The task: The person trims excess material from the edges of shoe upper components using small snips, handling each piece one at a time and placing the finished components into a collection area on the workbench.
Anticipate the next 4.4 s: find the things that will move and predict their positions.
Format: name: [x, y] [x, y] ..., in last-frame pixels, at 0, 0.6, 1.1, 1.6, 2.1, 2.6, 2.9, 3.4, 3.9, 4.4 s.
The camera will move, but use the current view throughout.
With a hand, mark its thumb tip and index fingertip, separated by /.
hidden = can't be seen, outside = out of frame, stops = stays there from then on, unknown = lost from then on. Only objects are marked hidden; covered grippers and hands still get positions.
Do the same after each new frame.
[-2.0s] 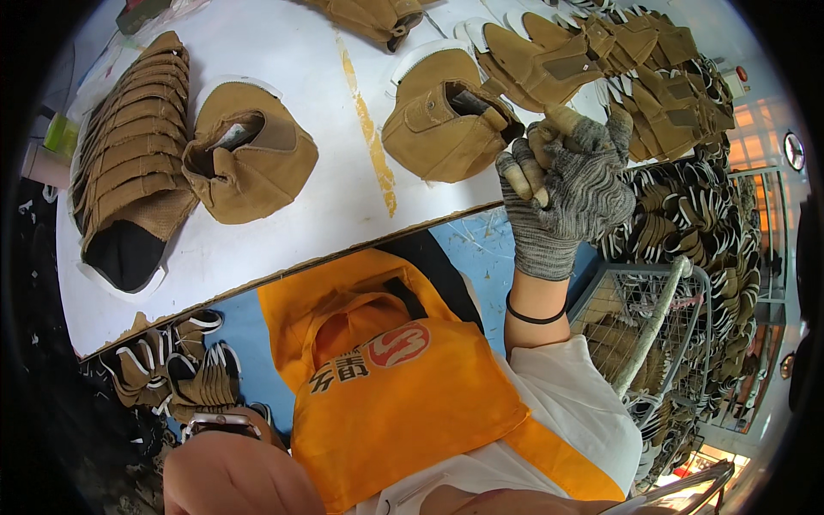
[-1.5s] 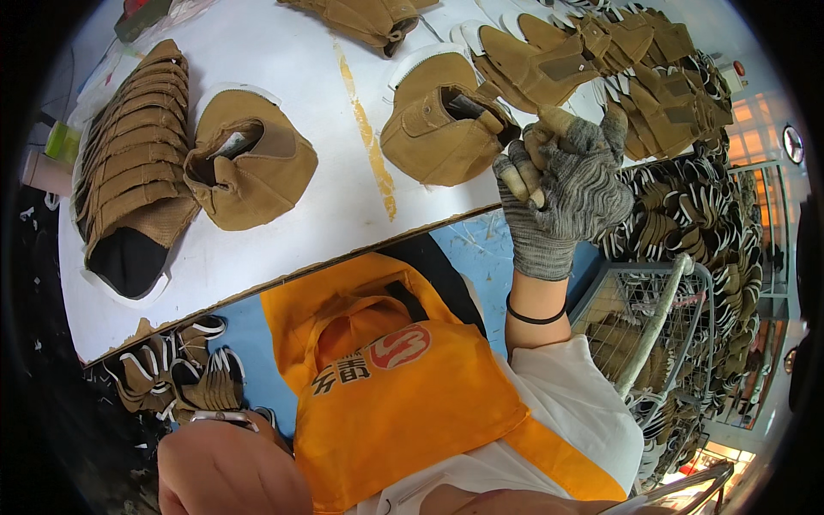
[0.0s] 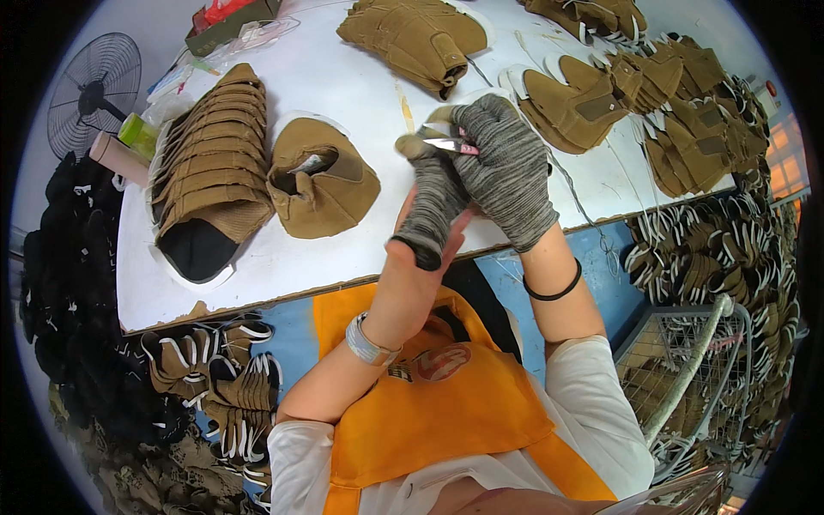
small pink-handled snips: [453, 145] [439, 249] [391, 272] [368, 264] [429, 222] [424, 226] [500, 140] [461, 176] [512, 180] hidden
left hand: [420, 232]/[417, 186] [418, 259]/[397, 216] [370, 262]/[388, 256] [416, 142]/[460, 157] [436, 127]/[448, 84] [422, 84]/[427, 54] [457, 57]/[430, 26] [386, 16]/[429, 7] [359, 41]/[371, 27] [385, 116]/[366, 86]
right hand: [453, 142]/[454, 114] [417, 248]/[424, 228] [384, 277]/[379, 241] [370, 279]/[367, 243] [399, 226]/[392, 203] [397, 225]/[394, 202] [455, 127]/[464, 97] [443, 172]/[436, 153] [466, 173]/[478, 151] [483, 244]/[489, 214]

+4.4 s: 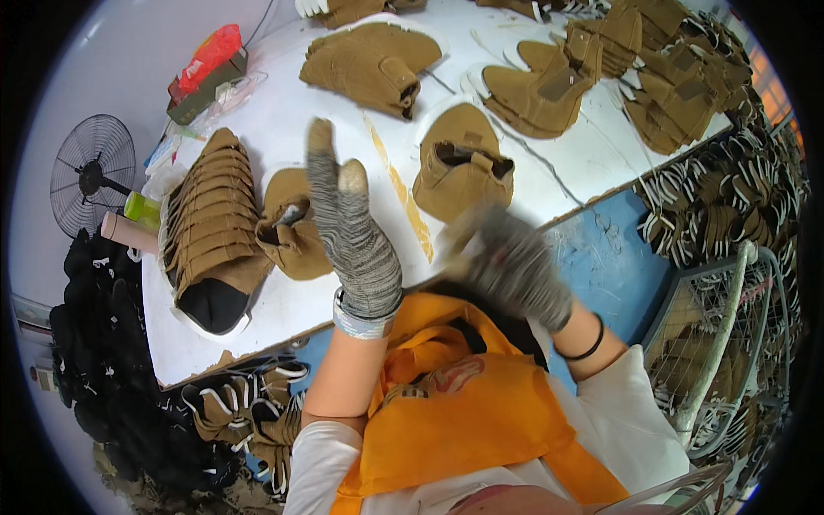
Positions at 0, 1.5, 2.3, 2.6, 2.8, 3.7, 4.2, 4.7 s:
small pink-handled snips: hidden [543, 166] [548, 170] [549, 167] [551, 169] [542, 166] [585, 172] [550, 212]
brown boot upper with white toe edge: [463, 161] [408, 141] [439, 128] [424, 126] [422, 129] [406, 178] [388, 155] [380, 151]
left hand: [325, 163]/[312, 136] [436, 202]/[427, 174] [436, 215]/[421, 180] [422, 218]/[416, 187] [421, 218]/[415, 183] [387, 196]/[405, 180] [360, 193]/[374, 164] [334, 182]/[362, 159]
right hand: [454, 259]/[456, 226] [494, 194]/[503, 164] [512, 162]/[509, 146] [512, 158]/[509, 140] [511, 163]/[510, 139] [503, 165]/[510, 183] [561, 171]/[540, 168] [517, 203]/[508, 185]

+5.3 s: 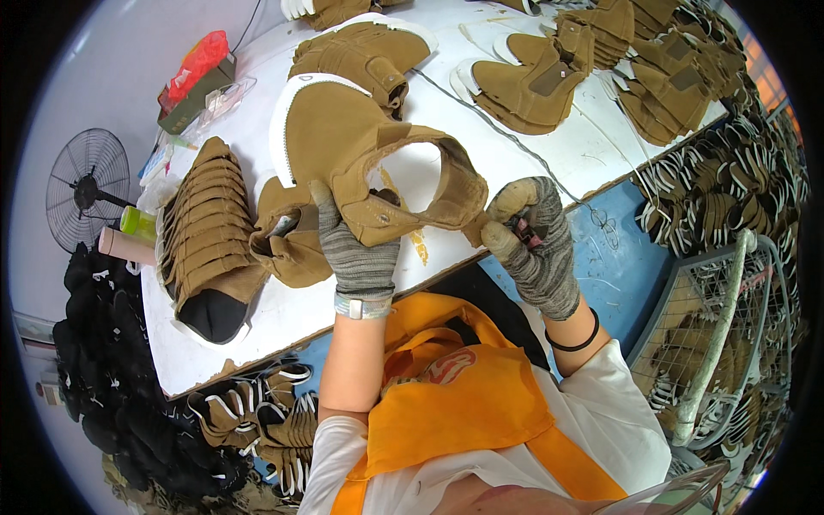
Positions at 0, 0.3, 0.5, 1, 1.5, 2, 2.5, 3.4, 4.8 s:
small pink-handled snips: [525, 232] [532, 218] [544, 202] [505, 200] [507, 199] [513, 181] [476, 162] [418, 136] [424, 79]
brown boot upper with white toe edge: [369, 161] [356, 160] [372, 173] [379, 208] [391, 200] [422, 136] [433, 164] [358, 178] [319, 214]
brown boot upper with white toe edge: [290, 237] [290, 237] [290, 237] [290, 237] [290, 237] [290, 237] [290, 237] [344, 258] hidden
left hand: [309, 188]/[344, 177] [304, 202]/[348, 162] [316, 209]/[369, 166] [431, 224]/[387, 174] [430, 217]/[403, 178] [409, 203]/[390, 173] [360, 200]/[397, 177] [305, 218]/[330, 207] [318, 217]/[297, 194]
right hand: [485, 233]/[499, 207] [504, 223]/[503, 184] [519, 203]/[498, 177] [470, 215]/[449, 194] [471, 208]/[450, 200] [509, 157]/[495, 152] [493, 188]/[480, 158] [410, 151]/[399, 157] [407, 83]/[416, 80]

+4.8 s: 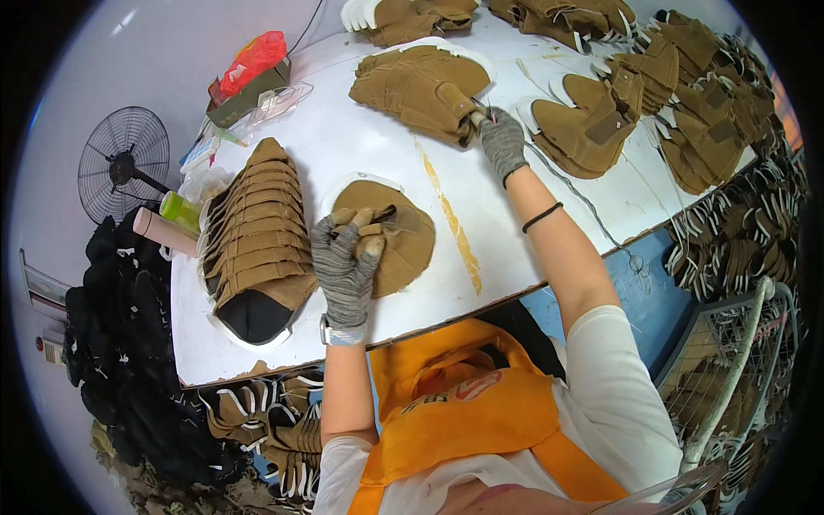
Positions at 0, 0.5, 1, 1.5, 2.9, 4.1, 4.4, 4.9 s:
small pink-handled snips: [487, 113] [579, 180] [576, 201] [572, 231] hidden [611, 252] [609, 255] [629, 220]
brown boot upper with white toe edge: [384, 234] [363, 237] stops
brown boot upper with white toe edge: [431, 90] [507, 140] [505, 190] [524, 229] [513, 199] [496, 178] [496, 182] [527, 206]
left hand: [385, 238]/[366, 212] [478, 236]/[447, 194] [455, 220]/[477, 197] [458, 243]/[482, 206] [448, 208]/[471, 193] [438, 198]/[450, 174] [429, 195]/[454, 176] [471, 211]/[513, 200]
right hand: [471, 115]/[478, 113] [563, 175]/[564, 159] [606, 261]/[593, 234] [539, 243]/[555, 180] [558, 279]/[566, 250] [575, 247]/[580, 234] [588, 244]/[584, 226] [626, 213]/[611, 203]

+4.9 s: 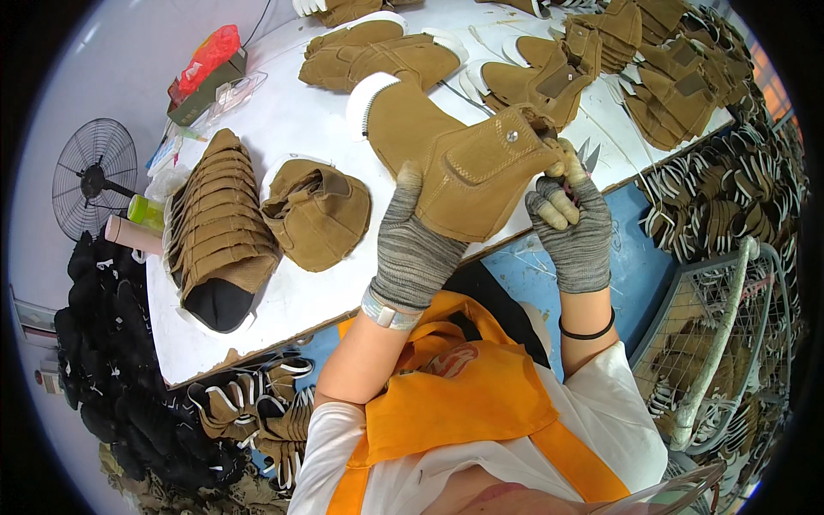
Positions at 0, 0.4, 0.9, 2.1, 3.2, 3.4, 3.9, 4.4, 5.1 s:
small pink-handled snips: [582, 167] [586, 168] [531, 200] hidden hidden hidden [360, 139] hidden hidden
brown boot upper with white toe edge: [317, 212] [317, 212] [317, 212] [317, 212] [277, 167] hidden hidden hidden hidden
brown boot upper with white toe edge: [453, 154] [454, 155] [416, 193] [407, 168] [328, 199] [309, 206] [317, 199] [310, 198] [308, 196]
brown boot upper with white toe edge: [409, 61] [409, 61] [409, 61] [409, 61] [409, 61] [409, 61] [409, 61] [390, 80] [478, 131]
right hand: [578, 159]/[560, 150] [591, 162]/[568, 151] [516, 206]/[486, 204] [480, 149]/[465, 131] [360, 152]/[363, 151] [300, 152]/[305, 135] [345, 140]/[346, 132] [453, 84]/[448, 76] [537, 184]/[532, 163]

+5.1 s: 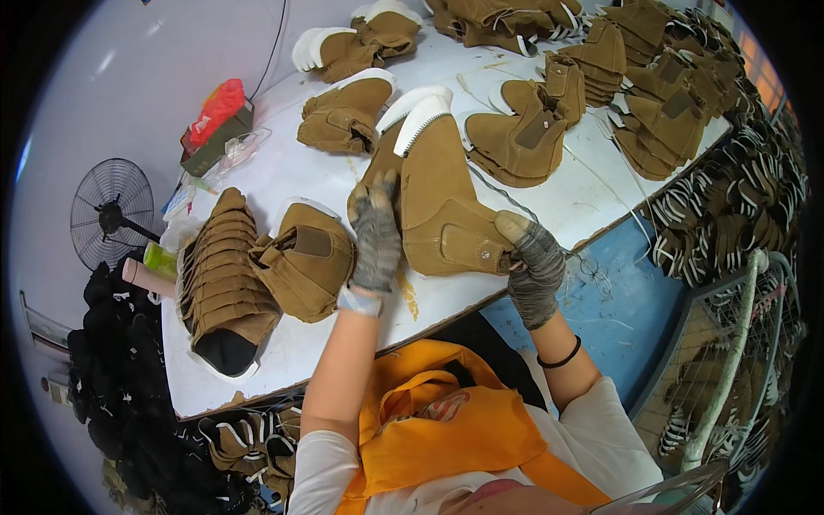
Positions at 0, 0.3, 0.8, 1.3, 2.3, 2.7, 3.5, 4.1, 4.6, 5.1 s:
small pink-handled snips: hidden hidden [487, 288] [415, 238] [407, 265] [410, 265] [400, 261] [405, 156] [432, 139] [462, 191]
brown boot upper with white toe edge: [442, 200] [460, 197] [405, 270] [382, 276] [382, 261] [385, 260] [377, 261] [389, 276] [382, 273] [386, 281]
brown boot upper with white toe edge: [382, 161] [390, 158] [421, 154] stops
left hand: [387, 190]/[390, 173] [388, 155]/[410, 140] [402, 278]/[401, 247] [383, 281]/[391, 265] [383, 275]/[391, 254] [384, 275]/[391, 253] [376, 275]/[384, 253] [379, 278]/[384, 254] [368, 285]/[378, 254] [351, 292]/[357, 253]
right hand: [510, 242]/[499, 224] [518, 256]/[512, 235] [439, 303]/[451, 270] [381, 250]/[394, 224] [422, 253]/[414, 243] [428, 255]/[420, 245] [422, 260]/[412, 248] [401, 197]/[384, 169] [427, 163]/[427, 160] [430, 212]/[436, 212]

